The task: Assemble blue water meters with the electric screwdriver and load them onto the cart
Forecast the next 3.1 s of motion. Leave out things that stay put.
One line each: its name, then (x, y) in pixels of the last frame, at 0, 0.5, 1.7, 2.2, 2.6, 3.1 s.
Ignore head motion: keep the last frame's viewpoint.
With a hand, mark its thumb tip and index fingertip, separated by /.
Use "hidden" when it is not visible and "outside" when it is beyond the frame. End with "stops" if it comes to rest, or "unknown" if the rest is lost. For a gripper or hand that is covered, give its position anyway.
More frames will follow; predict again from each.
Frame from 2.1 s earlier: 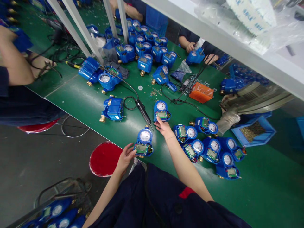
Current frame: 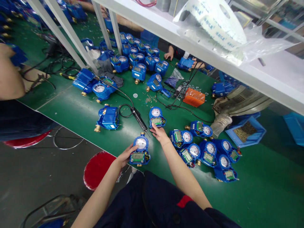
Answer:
blue water meter with exposed display board: (140, 151) (136, 155) outside outside outside outside
blue water meter with exposed display board: (156, 118) (157, 117) hidden outside outside outside
left hand: (139, 145)/(140, 143) (132, 151)/(135, 148) outside outside outside outside
right hand: (153, 123)/(152, 126) (162, 113)/(161, 116) unknown

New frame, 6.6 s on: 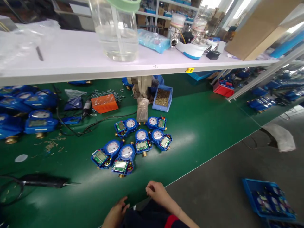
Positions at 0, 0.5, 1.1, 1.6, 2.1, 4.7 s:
right hand: (148, 189)/(147, 192) (157, 167)/(158, 177) (155, 165)/(158, 177) (158, 163)/(162, 171) (165, 117)/(164, 115) (168, 118)/(165, 116)

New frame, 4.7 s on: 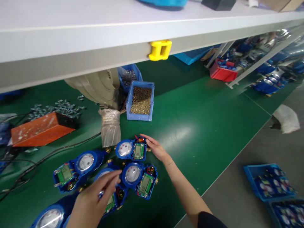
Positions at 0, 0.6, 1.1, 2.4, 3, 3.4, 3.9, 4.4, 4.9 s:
left hand: (120, 186)/(122, 175) (142, 140)/(143, 137) (143, 141)/(141, 138) (140, 137)/(139, 142) (139, 138)/(139, 142) (143, 139)/(140, 143) (145, 141)/(139, 140) stops

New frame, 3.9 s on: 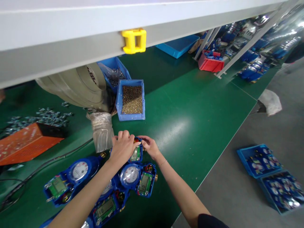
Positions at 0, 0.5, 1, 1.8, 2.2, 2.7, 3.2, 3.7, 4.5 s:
left hand: (139, 141)/(132, 141) (138, 140)/(133, 140) (140, 141)/(133, 141) (139, 142)/(135, 142) (135, 139)/(133, 139) (131, 139)/(132, 138) (128, 142)/(129, 146) (131, 139)/(129, 138) outside
right hand: (141, 141)/(138, 138) (141, 140)/(139, 137) (141, 144)/(138, 138) (141, 145)/(139, 138) (141, 144)/(138, 138) (134, 138)/(133, 138) (134, 139)/(133, 138) (134, 139)/(134, 138) (149, 153)/(150, 142)

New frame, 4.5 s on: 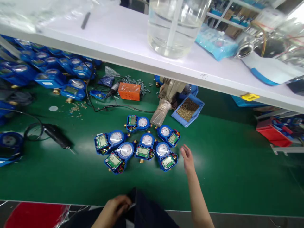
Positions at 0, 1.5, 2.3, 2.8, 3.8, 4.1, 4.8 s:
blue water meter with exposed display board: (9, 149) (9, 149) (9, 149) (9, 149) outside outside (8, 145)
left hand: (127, 200)/(131, 203) (116, 204)/(120, 206) (116, 203)/(122, 203) (64, 204)/(73, 202) outside outside outside
right hand: (182, 149)/(184, 144) (170, 149)/(180, 134) (186, 157)/(188, 155) (88, 182)/(91, 179) (51, 167)/(41, 168) (39, 172)/(29, 175) outside

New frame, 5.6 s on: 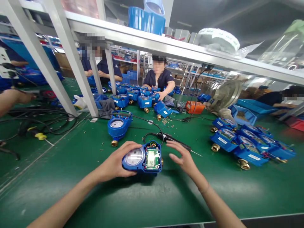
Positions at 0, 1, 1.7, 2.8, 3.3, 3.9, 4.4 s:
blue water meter with exposed display board: (143, 158) (141, 164) (142, 165) (154, 175) (155, 174) (151, 174) (124, 181)
black electric screwdriver: (177, 142) (193, 107) (178, 102) (157, 92) (151, 97) (157, 88) (169, 137)
left hand: (135, 170)/(141, 146) (146, 179)/(132, 165) (148, 177)/(134, 163) (157, 190)/(141, 177) (154, 191)/(140, 177) (153, 190)/(139, 177) (129, 198)/(109, 184)
right hand: (168, 154)/(167, 143) (180, 106)/(183, 102) (154, 112)/(159, 108) (131, 101)/(139, 99) (122, 112)/(130, 108) (141, 90)/(145, 92) (163, 140)/(163, 135)

